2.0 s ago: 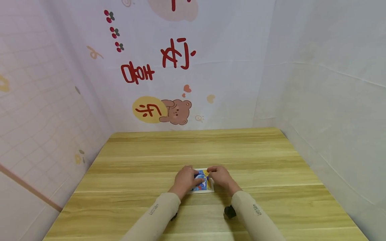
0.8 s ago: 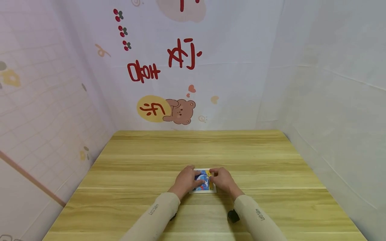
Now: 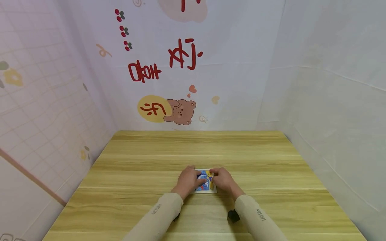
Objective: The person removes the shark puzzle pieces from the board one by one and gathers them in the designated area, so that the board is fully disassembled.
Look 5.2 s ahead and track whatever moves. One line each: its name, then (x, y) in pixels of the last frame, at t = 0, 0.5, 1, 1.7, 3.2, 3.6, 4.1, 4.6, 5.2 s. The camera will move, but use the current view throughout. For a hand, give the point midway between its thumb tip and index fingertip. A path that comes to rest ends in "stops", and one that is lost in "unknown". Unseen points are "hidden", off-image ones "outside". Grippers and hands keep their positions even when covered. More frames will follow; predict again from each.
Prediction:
yellow and blue corner puzzle piece: (209, 173) (209, 173) (209, 172) (209, 170) (222, 167) stops
right hand: (212, 177) (212, 176) (210, 174) (210, 171) (224, 168) (225, 168) (225, 168) (210, 171) (204, 177)

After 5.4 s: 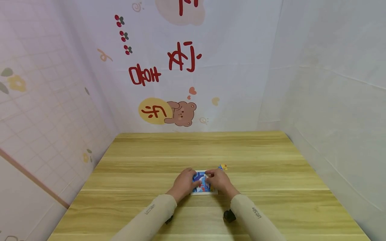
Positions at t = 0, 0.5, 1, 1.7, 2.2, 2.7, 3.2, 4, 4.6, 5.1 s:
blue and white edge puzzle piece: (202, 174) (202, 174) (202, 173) (202, 174) (202, 174) (202, 173) (202, 172) (229, 161) (234, 166) (232, 168)
right hand: (205, 178) (204, 176) (204, 175) (203, 175) (204, 175) (203, 174) (205, 173) (232, 161) (237, 166) (236, 168)

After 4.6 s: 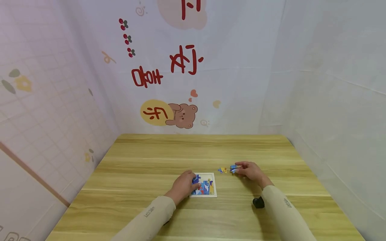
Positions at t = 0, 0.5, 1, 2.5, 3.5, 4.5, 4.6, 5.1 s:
left hand: (198, 184) (198, 184) (198, 184) (194, 189) stops
right hand: (236, 169) (236, 171) (237, 172) (201, 179) (199, 180) stops

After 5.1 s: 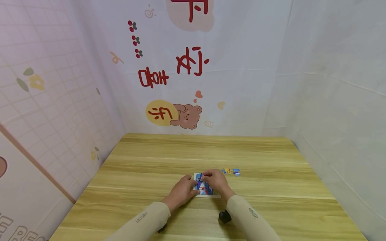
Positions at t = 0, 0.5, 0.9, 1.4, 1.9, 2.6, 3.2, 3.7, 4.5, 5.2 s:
blue corner puzzle piece with shark fin: (200, 177) (200, 177) (202, 175) (217, 168) (241, 167) (247, 172) stops
right hand: (202, 178) (202, 179) (205, 176) (220, 169) (244, 168) (252, 174) (252, 174) (245, 172) (215, 182) (214, 184)

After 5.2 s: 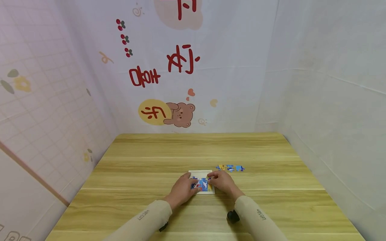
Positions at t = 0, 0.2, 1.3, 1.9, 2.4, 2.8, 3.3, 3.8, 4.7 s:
white, purple and yellow edge puzzle piece: (209, 181) (209, 181) (209, 181) (209, 181) (214, 178) (222, 177) (222, 178) (222, 177) hidden
right hand: (208, 181) (208, 181) (209, 183) (209, 183) (216, 180) (225, 180) (224, 179) (221, 179) (206, 183)

